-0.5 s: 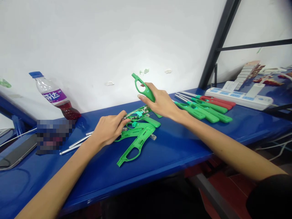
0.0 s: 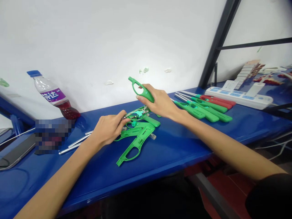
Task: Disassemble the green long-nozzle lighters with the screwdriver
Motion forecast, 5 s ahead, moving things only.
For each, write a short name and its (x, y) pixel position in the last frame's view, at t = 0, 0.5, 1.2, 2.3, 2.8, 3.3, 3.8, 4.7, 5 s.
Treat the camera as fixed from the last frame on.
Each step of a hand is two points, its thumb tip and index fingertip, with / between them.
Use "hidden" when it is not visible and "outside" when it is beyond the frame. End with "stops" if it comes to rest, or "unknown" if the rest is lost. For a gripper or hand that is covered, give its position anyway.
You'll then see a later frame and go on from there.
green lighter casing half: (145, 92) (142, 98) (141, 100) (141, 99) (145, 93) (146, 92) (144, 95) (149, 89) (150, 88)
right hand: (138, 98)/(139, 90) (135, 104)/(136, 96) (135, 109)/(135, 96) (136, 107)/(136, 97) (138, 98)/(139, 91) (140, 96)/(141, 91) (138, 100)/(138, 95) (143, 91)/(144, 89) (142, 90)/(145, 89)

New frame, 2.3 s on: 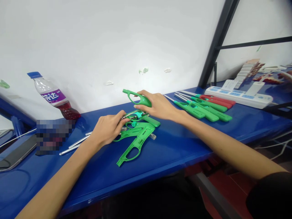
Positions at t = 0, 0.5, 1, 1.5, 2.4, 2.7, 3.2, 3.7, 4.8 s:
green lighter casing half: (141, 99) (144, 93) (146, 92) (143, 95) (149, 89) (149, 88) (149, 88) (149, 88) (144, 95)
right hand: (136, 107)/(136, 97) (138, 99)/(139, 92) (139, 96)/(140, 92) (137, 100)/(138, 95) (142, 91)/(143, 89) (142, 90)/(145, 90) (142, 89)/(146, 90) (142, 90)/(147, 92) (138, 96)/(141, 97)

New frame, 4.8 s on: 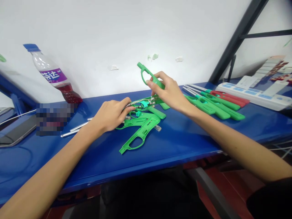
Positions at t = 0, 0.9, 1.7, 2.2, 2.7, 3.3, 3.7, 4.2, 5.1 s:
green lighter casing half: (154, 80) (168, 72) (168, 81) (168, 81) (167, 81) (161, 85) (158, 80) (157, 85) (156, 88)
left hand: (133, 107)/(129, 107) (135, 108)/(130, 110) (135, 107)/(130, 109) (135, 108)/(131, 110) (135, 108)/(130, 110) stops
right hand: (148, 81)/(150, 84) (159, 63)/(164, 71) (162, 71)/(165, 78) (164, 68)/(165, 79) (160, 73)/(162, 79) (154, 77)/(157, 82) (151, 82)/(155, 83) (154, 89)/(155, 85) (153, 92)/(155, 87)

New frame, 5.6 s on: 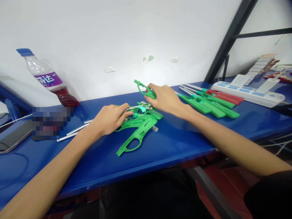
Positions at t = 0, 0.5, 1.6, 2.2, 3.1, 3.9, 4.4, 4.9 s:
green lighter casing half: (149, 92) (150, 91) (148, 94) (149, 94) (148, 96) stops
right hand: (147, 96)/(148, 92) (147, 95)/(148, 91) (144, 99)/(148, 94) (145, 99)/(148, 93) (145, 101)/(148, 95) (144, 104)/(148, 98) stops

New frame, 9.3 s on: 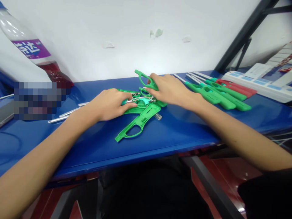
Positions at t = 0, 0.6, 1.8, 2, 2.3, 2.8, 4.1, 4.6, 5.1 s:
green lighter casing half: (151, 83) (151, 83) (151, 74) (150, 75) (152, 71) (159, 65) (159, 66) (164, 64) (163, 62)
opened green long-nozzle lighter body: (141, 101) (140, 100) (137, 92) (136, 92) (137, 91) (138, 89) (138, 89) (138, 87) (135, 87)
left hand: (136, 105)/(128, 105) (135, 104)/(129, 104) (129, 92)/(124, 95) (128, 92)/(122, 95) (129, 92)/(123, 95) (132, 91)/(125, 93) (132, 92)/(124, 95) (130, 89)/(122, 93) (128, 89)/(120, 92)
right hand: (147, 90)/(150, 83) (147, 89)/(150, 83) (147, 80)/(155, 84) (147, 81)/(154, 83) (148, 77)/(155, 79) (155, 68)/(161, 73) (155, 70)/(159, 73) (162, 59)/(165, 61) (178, 54)/(168, 22)

